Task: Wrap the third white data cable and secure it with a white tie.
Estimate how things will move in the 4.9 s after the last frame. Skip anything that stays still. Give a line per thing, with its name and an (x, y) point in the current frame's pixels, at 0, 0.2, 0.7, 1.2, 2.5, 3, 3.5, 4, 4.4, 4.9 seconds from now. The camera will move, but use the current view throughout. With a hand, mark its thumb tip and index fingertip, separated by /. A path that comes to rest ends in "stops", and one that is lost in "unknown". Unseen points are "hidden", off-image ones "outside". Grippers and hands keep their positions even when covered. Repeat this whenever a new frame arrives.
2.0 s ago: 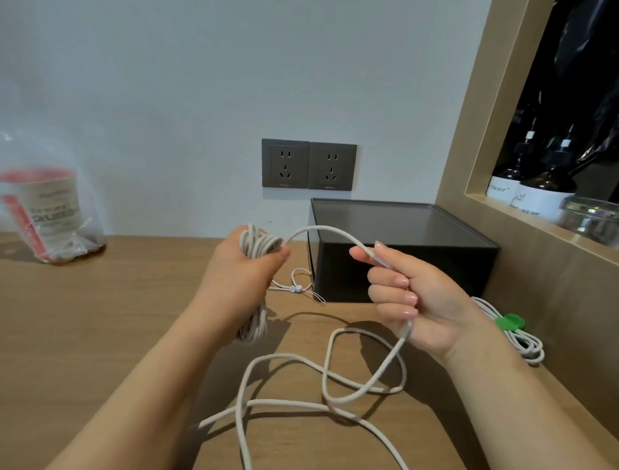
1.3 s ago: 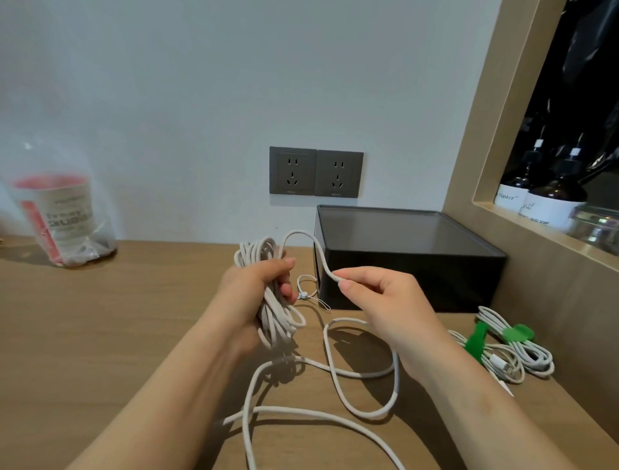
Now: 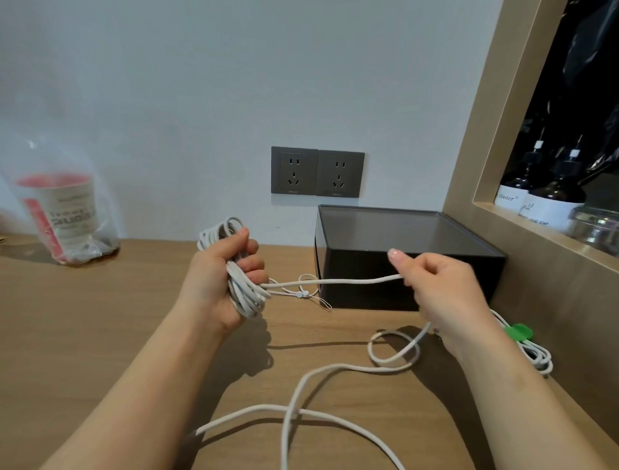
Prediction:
long white data cable: (239, 276) (244, 275) (249, 250) (304, 306) (311, 287) (281, 295) (284, 290) (285, 288) (287, 293) (291, 299)
left hand: (247, 227)/(249, 248) (252, 223)/(252, 246) (273, 232)/(254, 224) (340, 271)/(324, 259) (339, 289)/(333, 262) (300, 258)/(291, 256) (295, 249)/(284, 246) (289, 248)/(280, 239) (294, 261)/(286, 245) (314, 259)/(301, 261)
right hand: (390, 245)/(396, 279) (465, 220)/(460, 248) (351, 303)/(345, 331) (345, 280)/(325, 305) (338, 270)/(325, 286) (350, 270)/(346, 270) (304, 297)/(304, 303) (299, 298)/(305, 299) (299, 300)/(298, 297) (361, 254)/(361, 258)

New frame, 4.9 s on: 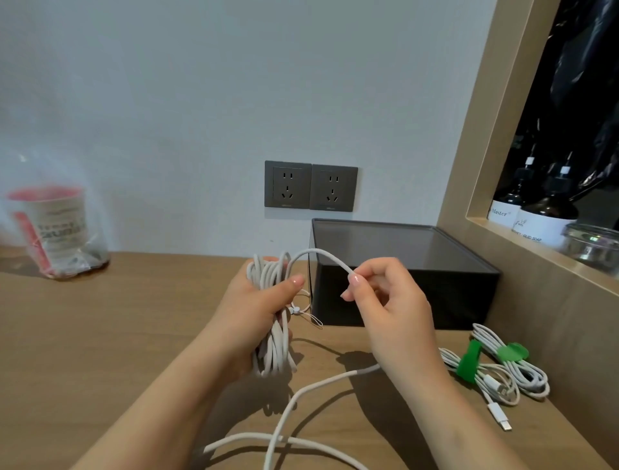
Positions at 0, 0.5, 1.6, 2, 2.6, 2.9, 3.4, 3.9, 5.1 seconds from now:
long white data cable: (278, 318) (290, 322) (231, 289) (233, 291) (231, 318) (233, 307) (244, 324) (253, 341) (224, 305)
left hand: (302, 276)/(290, 277) (325, 284)/(301, 264) (235, 234)/(232, 256) (230, 248)/(232, 265) (236, 276)/(230, 285) (243, 263)/(238, 277) (253, 283)/(239, 278) (269, 295)/(256, 287) (244, 266)/(220, 233)
right hand: (350, 272)/(349, 276) (316, 293)/(319, 302) (361, 288)/(345, 293) (342, 304)/(361, 296) (304, 375)/(309, 382) (441, 260)/(443, 263) (399, 297)/(393, 272) (340, 394)/(349, 367) (350, 307)/(341, 316)

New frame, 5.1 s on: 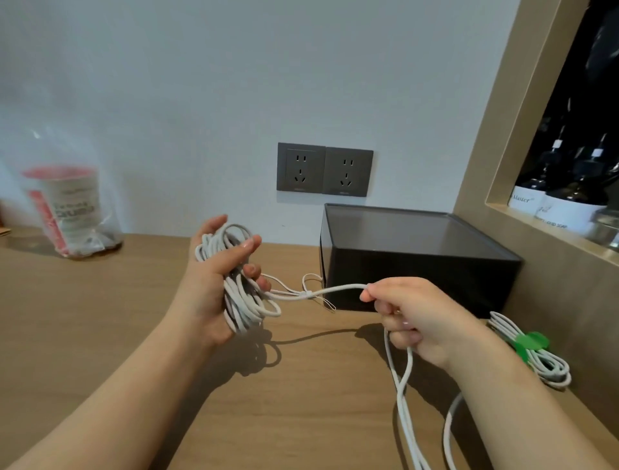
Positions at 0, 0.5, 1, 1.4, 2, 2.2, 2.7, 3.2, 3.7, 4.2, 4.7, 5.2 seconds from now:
long white data cable: (239, 285) (245, 298) (213, 281) (226, 286) (269, 317) (270, 320) (283, 332) (284, 330) (283, 338) (258, 303) (269, 312) (281, 316)
left hand: (259, 246)/(235, 213) (267, 263)/(253, 240) (217, 236)/(204, 234) (241, 243)/(229, 237) (308, 297)/(303, 248) (310, 307)/(307, 257) (329, 310)/(322, 256) (321, 306)/(320, 260) (322, 305)/(323, 279) (272, 258)/(256, 249) (288, 268)/(274, 257) (308, 266)/(285, 255)
right hand: (365, 290)/(356, 299) (355, 281)/(349, 292) (379, 304)/(377, 320) (386, 253)/(378, 268) (317, 300)/(305, 303) (320, 298)/(315, 310) (333, 264)/(324, 273) (338, 260)/(331, 263) (338, 263)/(333, 268) (330, 293)/(321, 298) (373, 250)/(374, 259) (317, 282)/(318, 290)

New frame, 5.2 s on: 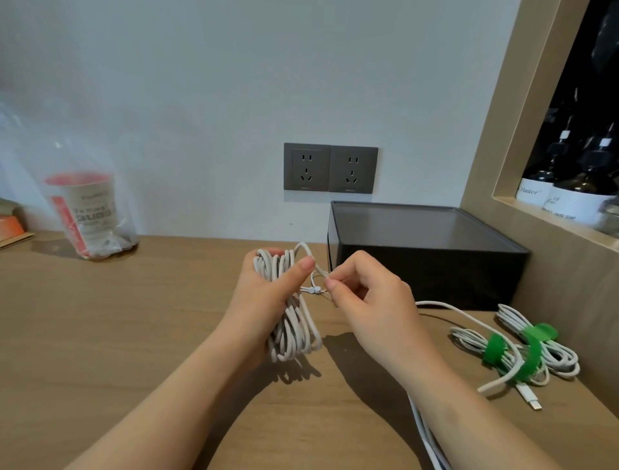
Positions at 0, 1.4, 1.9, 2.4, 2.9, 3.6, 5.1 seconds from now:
long white data cable: (291, 310) (201, 271) (224, 280) (212, 278) (222, 282) (233, 280) (273, 323)
right hand: (324, 277)/(325, 285) (374, 279)/(368, 289) (360, 284)/(365, 303) (340, 286)/(346, 319) (361, 269)/(360, 288) (363, 267)/(362, 293) (329, 295)/(326, 317)

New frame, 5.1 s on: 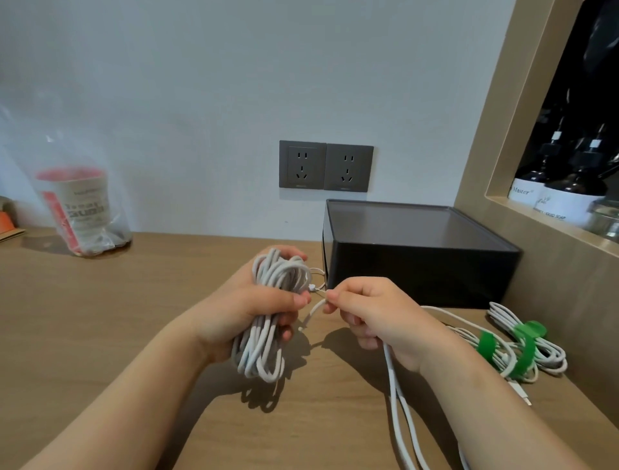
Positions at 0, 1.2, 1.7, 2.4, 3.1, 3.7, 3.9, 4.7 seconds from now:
long white data cable: (267, 320) (289, 303) (279, 294) (252, 301) (272, 315) (279, 314) (279, 313) (240, 286)
left hand: (306, 312)/(312, 262) (319, 310)/(321, 275) (306, 290)/(302, 272) (265, 257)/(248, 250) (304, 288)/(294, 268) (310, 281)/(297, 265) (303, 272)/(288, 261) (248, 243)/(251, 258)
right hand: (323, 293)/(319, 314) (340, 271)/(329, 287) (339, 274)/(360, 291) (360, 267)/(349, 262) (325, 305)/(330, 243) (317, 291)/(304, 280) (305, 297)/(294, 286) (343, 280)/(341, 293)

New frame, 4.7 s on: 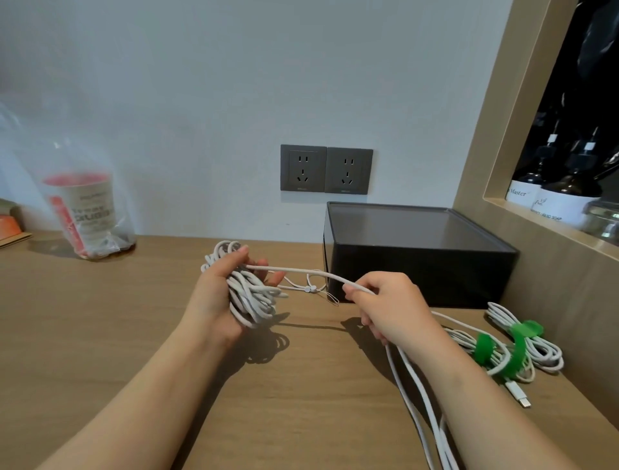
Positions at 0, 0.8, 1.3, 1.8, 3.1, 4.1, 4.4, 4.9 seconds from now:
long white data cable: (243, 288) (213, 281) (229, 282) (237, 284) (284, 321) (277, 309) (254, 295) (254, 297)
left hand: (250, 246)/(254, 260) (211, 243)/(206, 260) (239, 241)/(235, 254) (257, 251)/(250, 245) (318, 310)/(316, 266) (299, 280)/(286, 257) (261, 262)/(238, 247) (271, 271)/(255, 265)
right hand: (343, 281)/(341, 294) (364, 265)/(362, 282) (340, 309)/(340, 314) (363, 274)/(354, 288) (335, 276)/(325, 299) (346, 279)/(324, 250) (342, 293)/(334, 309) (365, 268)/(351, 259)

